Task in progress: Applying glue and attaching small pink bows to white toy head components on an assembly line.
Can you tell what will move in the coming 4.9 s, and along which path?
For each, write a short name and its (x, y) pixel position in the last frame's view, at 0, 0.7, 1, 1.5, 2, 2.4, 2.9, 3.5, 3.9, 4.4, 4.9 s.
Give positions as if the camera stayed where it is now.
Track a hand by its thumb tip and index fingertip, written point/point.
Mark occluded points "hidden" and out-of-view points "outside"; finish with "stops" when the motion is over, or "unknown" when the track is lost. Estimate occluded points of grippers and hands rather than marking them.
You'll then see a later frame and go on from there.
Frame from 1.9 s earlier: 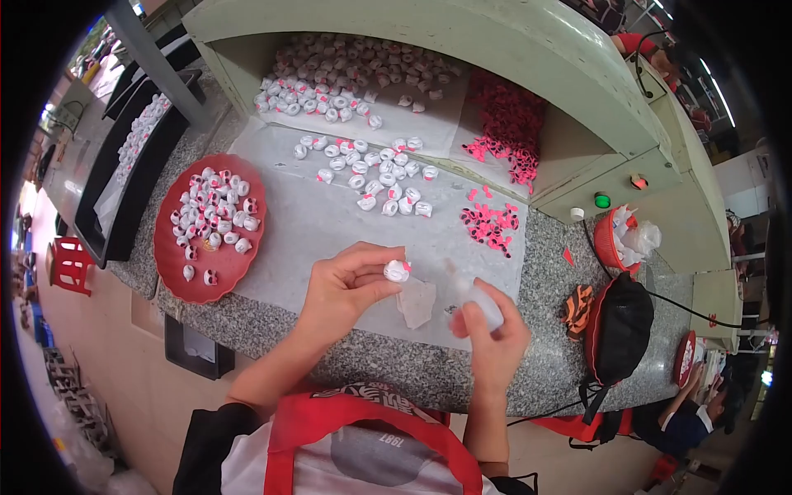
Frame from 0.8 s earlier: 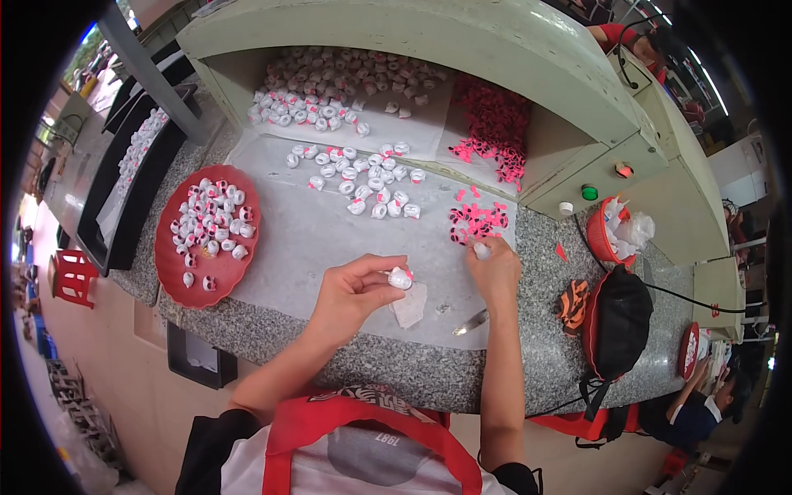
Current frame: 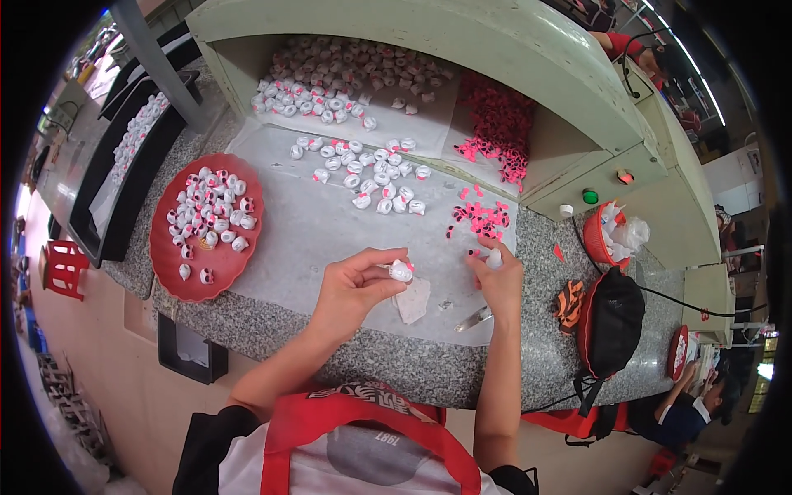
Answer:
translucent glue bottle: (493, 259) (456, 286) (453, 295) (444, 283) (441, 292) (392, 277) (432, 294) (472, 341) (474, 339) (470, 341) (476, 344)
white toy head: (401, 270) (403, 270) (406, 275) (404, 264) (395, 283) (343, 266) hidden hidden hidden hidden hidden
white toy head: (361, 200) (361, 200) (361, 200) (361, 200) (361, 200) (361, 200) (357, 201) (407, 270) (407, 271) (401, 270) (409, 271)
small pink and black toy piece: (473, 252) (402, 278) (411, 285) (409, 264) hidden hidden hidden hidden hidden hidden hidden
left hand: (400, 287)/(404, 254) (399, 284)/(402, 254) (397, 289)/(408, 259) (396, 265)/(402, 253) (386, 293)/(392, 271) (334, 276)/(338, 258) (359, 206)/(358, 189) (404, 285)/(410, 255) (403, 286)/(404, 254) (396, 283)/(401, 253) (402, 290)/(404, 253)
right hand: (475, 257)/(484, 243) (412, 281)/(422, 277) (414, 286)/(425, 277) (414, 273)/(423, 255) (398, 290)/(405, 277) (348, 278)/(357, 269) (405, 288)/(422, 269) (451, 330)/(472, 314) (456, 328)/(469, 315) (449, 328)/(461, 317) (454, 332)/(472, 317)

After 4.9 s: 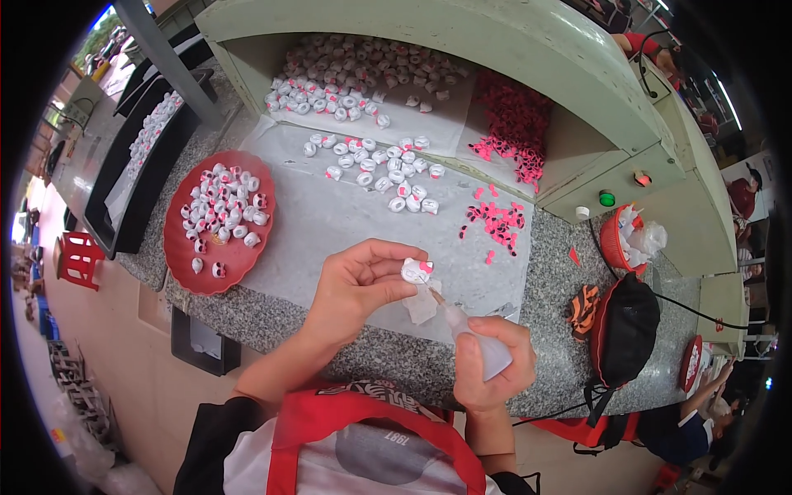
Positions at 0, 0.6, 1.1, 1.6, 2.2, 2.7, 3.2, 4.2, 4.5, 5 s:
translucent glue bottle: (483, 348) (479, 338) (477, 241) (476, 301) (469, 293) (462, 289) (450, 291) (417, 279) (430, 277) (482, 287)
white toy head: (417, 271) (413, 267) (394, 256) (426, 278) (421, 274) (418, 269) (417, 259) (369, 275) hidden hidden
white toy head: (397, 204) (397, 204) (397, 204) (397, 204) (397, 204) (397, 204) (397, 204) (397, 204) (397, 204) (396, 222)
small pink and black toy piece: (463, 231) (463, 231) (462, 230) (423, 286) (424, 284) (420, 277) (419, 263) hidden hidden hidden
left hand: (411, 290)/(414, 252) (406, 288)/(410, 250) (392, 275)/(393, 244) (416, 294)/(427, 263) (412, 286)/(421, 261) (409, 281)/(416, 255) (402, 263)/(408, 241) (365, 285)/(369, 268) (274, 212)/(265, 195) (395, 222)/(396, 218)
right hand: (461, 334)/(479, 320) (465, 327)/(475, 315) (467, 240)/(479, 235) (438, 291)/(445, 280) (426, 288)/(435, 273) (421, 284)/(432, 273) (417, 280)/(431, 257) (375, 283)/(389, 273) (400, 274)/(416, 260) (469, 291)/(484, 268)

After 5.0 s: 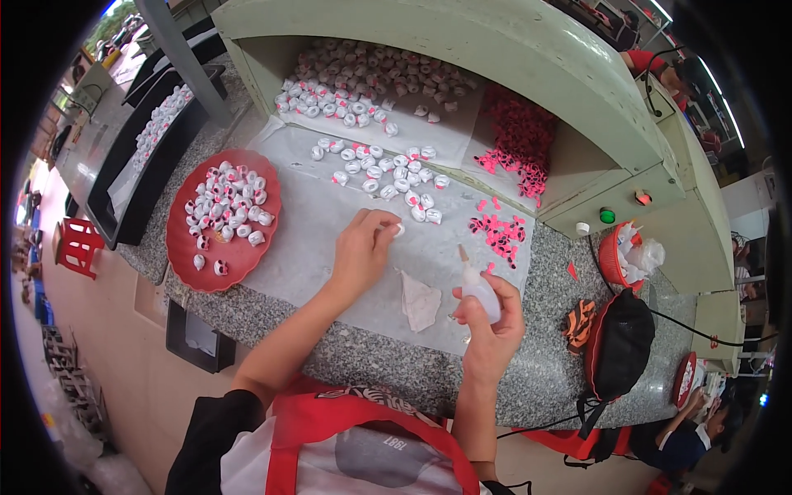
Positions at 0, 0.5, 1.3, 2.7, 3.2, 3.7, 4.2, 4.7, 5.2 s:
translucent glue bottle: (480, 297) (478, 352) (465, 349) (510, 272) (467, 320) (469, 324) (459, 295) (463, 326) (438, 310)
white toy head: (397, 230) (418, 272) (410, 272) (427, 295) (415, 280) (423, 290) (419, 278) (415, 308) (390, 295)
left hand: (396, 230)/(397, 225) (413, 286)/(418, 258) (403, 284)/(410, 257) (418, 310)/(425, 282) (411, 295)/(414, 269) (411, 301)/(422, 275) (414, 282)/(421, 265) (406, 317)/(411, 291) (382, 307)/(387, 283)
right hand: (467, 301)/(483, 279) (462, 341)/(477, 324) (448, 334)/(465, 320) (496, 270)/(504, 270) (434, 300)/(438, 292) (430, 305)/(440, 292) (429, 289)/(436, 274) (421, 319)/(428, 301) (398, 304)/(404, 284)

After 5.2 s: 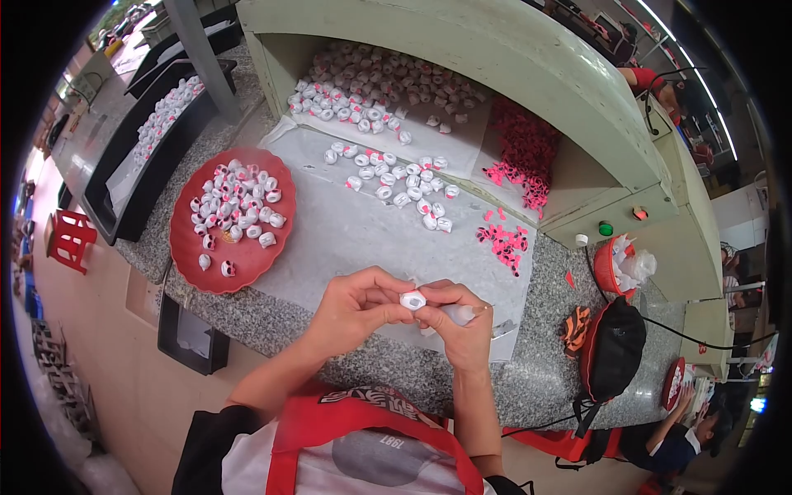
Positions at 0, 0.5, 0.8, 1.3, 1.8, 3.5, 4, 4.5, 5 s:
translucent glue bottle: (457, 314) (446, 299) (413, 288) (448, 306) (519, 321) (495, 362) (496, 364) (531, 278) (490, 322)
white toy head: (413, 299) (404, 285) (371, 280) hidden hidden hidden hidden hidden hidden
white toy head: (354, 183) (354, 183) (354, 183) (387, 216) (438, 269) (438, 289) (438, 289) (447, 294) (445, 299)
left hand: (404, 311)/(409, 288) (396, 294)/(396, 275) (366, 291)/(366, 273) (351, 189)/(350, 168) (430, 273)/(444, 252) (430, 303)/(437, 270) (431, 303)/(439, 271) (437, 306)/(444, 278) (434, 309)/(445, 284)
right hand: (418, 308)/(424, 290) (409, 294)/(412, 276) (376, 287)/(379, 272) (427, 306)/(445, 284) (518, 316)/(526, 299) (477, 351)/(491, 339) (483, 351)/(492, 340) (524, 280)/(533, 279) (455, 313)/(461, 307)

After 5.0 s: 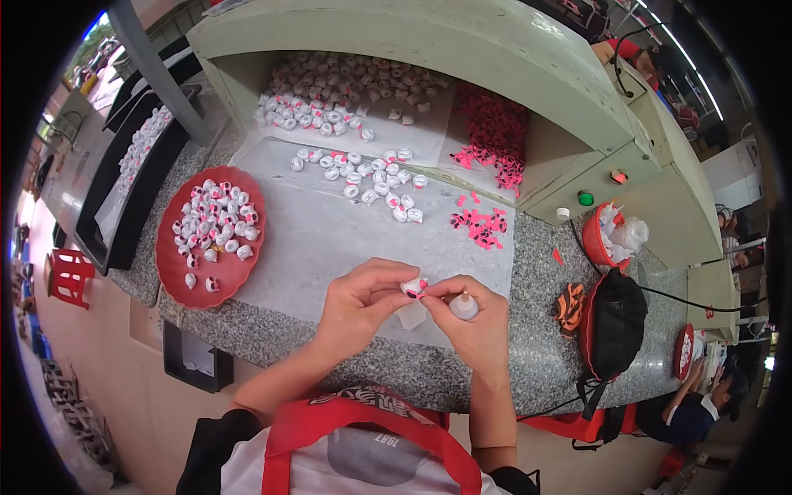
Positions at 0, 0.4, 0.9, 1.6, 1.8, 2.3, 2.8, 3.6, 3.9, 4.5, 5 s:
translucent glue bottle: (464, 306) (461, 304) (440, 299) (414, 292) (416, 292) (449, 284) (463, 343) (462, 339) (464, 344) (469, 349) (462, 302)
white toy head: (413, 287) (417, 281) (417, 283) (277, 234) (244, 250) stops
white toy head: (332, 173) (332, 173) (332, 173) (332, 173) (332, 173) (367, 240) (395, 269) (395, 270) (396, 270) (399, 274) (386, 265)
left hand: (404, 298)/(412, 272) (405, 289)/(415, 269) (404, 278)/(413, 263) (279, 246)/(275, 230) (304, 189)/(298, 174) (361, 246)/(368, 225) (394, 287)/(391, 251) (391, 286)/(390, 254) (392, 288)/(389, 253) (394, 292)/(393, 255) (386, 284)/(387, 253)
right hand: (427, 301)/(432, 293) (423, 293)/(432, 279) (410, 287)/(421, 272) (385, 285)/(393, 284) (388, 289)/(397, 283) (437, 297)/(454, 275) (442, 330)/(461, 313) (439, 326)/(457, 311) (441, 331)/(458, 317) (447, 336)/(466, 321) (462, 302)/(466, 295)

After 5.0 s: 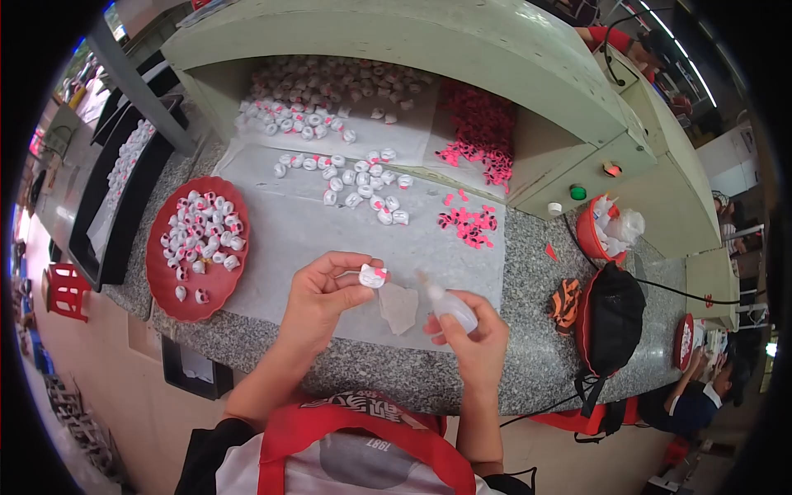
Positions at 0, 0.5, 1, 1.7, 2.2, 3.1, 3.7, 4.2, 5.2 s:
translucent glue bottle: (453, 311) (495, 248) (490, 282) (441, 305) (445, 297) (395, 285) (425, 303) (468, 348) (455, 355)
white toy head: (372, 276) (402, 291) (392, 286) (383, 291) (402, 282) (347, 285) hidden hidden hidden
white toy head: (330, 198) (330, 198) (330, 198) (330, 198) (330, 198) (330, 198) (333, 203) (383, 286) (377, 288)
small pink and black toy piece: hidden hidden (469, 273) (388, 298) (408, 286) hidden hidden hidden hidden
left hand: (374, 295)/(374, 263) (393, 305)/(396, 275) (387, 302)/(390, 270) (380, 307)/(385, 275) (393, 287)/(397, 266) (343, 293)/(342, 275) (339, 211)/(333, 199) (387, 295)/(385, 259) (379, 299)/(383, 267)
right hand: (453, 310)/(457, 303) (480, 247)/(494, 242) (470, 277)/(470, 272) (398, 303)/(407, 292) (404, 295)/(412, 277) (357, 290)/(364, 282) (401, 303)/(416, 288) (448, 337)/(466, 316) (431, 341)/(445, 328)

